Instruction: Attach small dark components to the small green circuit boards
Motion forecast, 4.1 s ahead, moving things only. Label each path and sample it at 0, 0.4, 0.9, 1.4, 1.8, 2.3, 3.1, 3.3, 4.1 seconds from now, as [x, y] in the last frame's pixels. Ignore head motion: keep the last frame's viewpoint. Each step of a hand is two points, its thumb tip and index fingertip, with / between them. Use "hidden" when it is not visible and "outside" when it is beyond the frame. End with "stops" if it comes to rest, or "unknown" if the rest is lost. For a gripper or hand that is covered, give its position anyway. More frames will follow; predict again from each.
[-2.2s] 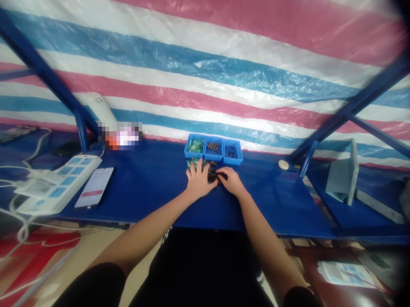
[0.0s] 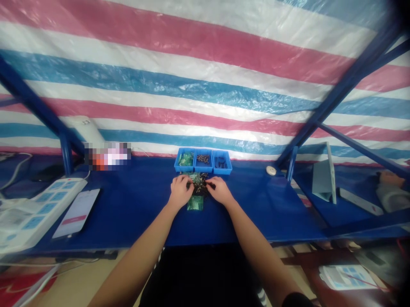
small dark component: hidden hidden hidden hidden hidden [208, 180] [201, 180] stops
left hand: [192, 185]/[192, 184] [192, 184]/[192, 182] [192, 184]/[192, 182] [192, 184]/[192, 182] [192, 185]/[193, 183] [192, 185]/[193, 180] [199, 185]/[200, 183] stops

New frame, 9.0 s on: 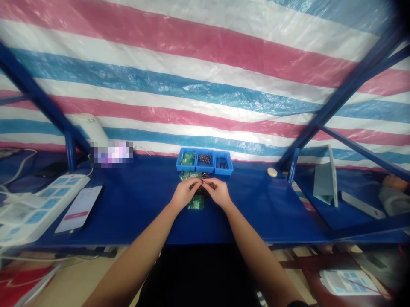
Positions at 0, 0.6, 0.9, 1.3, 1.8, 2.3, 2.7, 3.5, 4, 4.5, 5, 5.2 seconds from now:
right hand: [205, 185]/[203, 181] [204, 186]/[203, 181] [205, 185]/[203, 181] [205, 185]/[203, 181] [205, 185]/[203, 181] [206, 169]/[209, 159] [214, 182]/[212, 180] [207, 180]/[206, 179] [208, 178]/[208, 177] [207, 179]/[207, 176] stops

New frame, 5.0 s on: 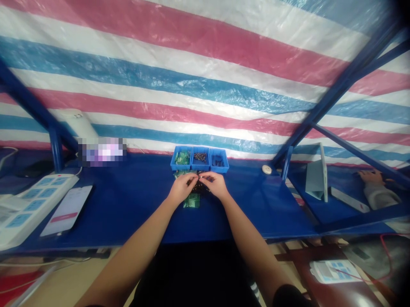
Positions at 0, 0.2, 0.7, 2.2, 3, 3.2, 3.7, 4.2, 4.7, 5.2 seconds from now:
right hand: [201, 179]/[200, 176] [200, 180]/[200, 176] [201, 179]/[200, 176] [201, 180]/[199, 177] [200, 181]/[199, 175] [200, 180]/[200, 176] [200, 181]/[199, 177] [203, 176]/[202, 172] [212, 177]/[208, 175] [206, 181]/[206, 180]

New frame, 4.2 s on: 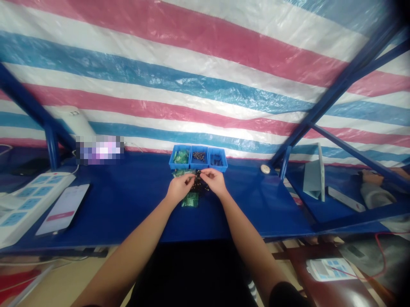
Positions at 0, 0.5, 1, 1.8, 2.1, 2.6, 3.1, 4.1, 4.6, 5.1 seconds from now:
right hand: [201, 175]/[201, 172] [211, 177]/[207, 174] [204, 180]/[205, 179] [203, 181]/[204, 182] [203, 181]/[204, 183] [204, 179]/[203, 181] [202, 176]/[202, 175] stops

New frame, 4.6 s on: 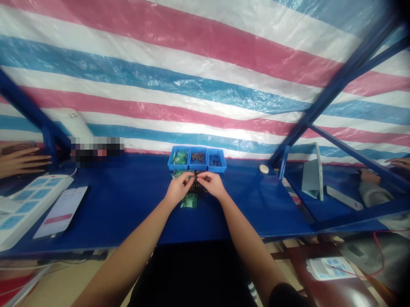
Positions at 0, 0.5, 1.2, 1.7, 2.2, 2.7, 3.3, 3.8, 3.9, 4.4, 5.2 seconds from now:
left hand: [192, 180]/[193, 177] [193, 181]/[194, 178] [193, 181]/[193, 179] [193, 181]/[193, 179] [194, 180]/[194, 178] [194, 180]/[195, 179] [194, 180]/[194, 179] [193, 180]/[194, 178] [193, 180]/[194, 179] [130, 163]/[120, 160] [124, 164]/[117, 164]
right hand: [199, 179]/[197, 177] [199, 179]/[198, 176] [198, 179]/[197, 176] [198, 180]/[197, 176] [198, 180]/[197, 175] [199, 179]/[198, 174] [198, 180]/[197, 178] [211, 169]/[212, 162] [213, 168]/[211, 164] [206, 177]/[203, 176] [206, 177]/[203, 176]

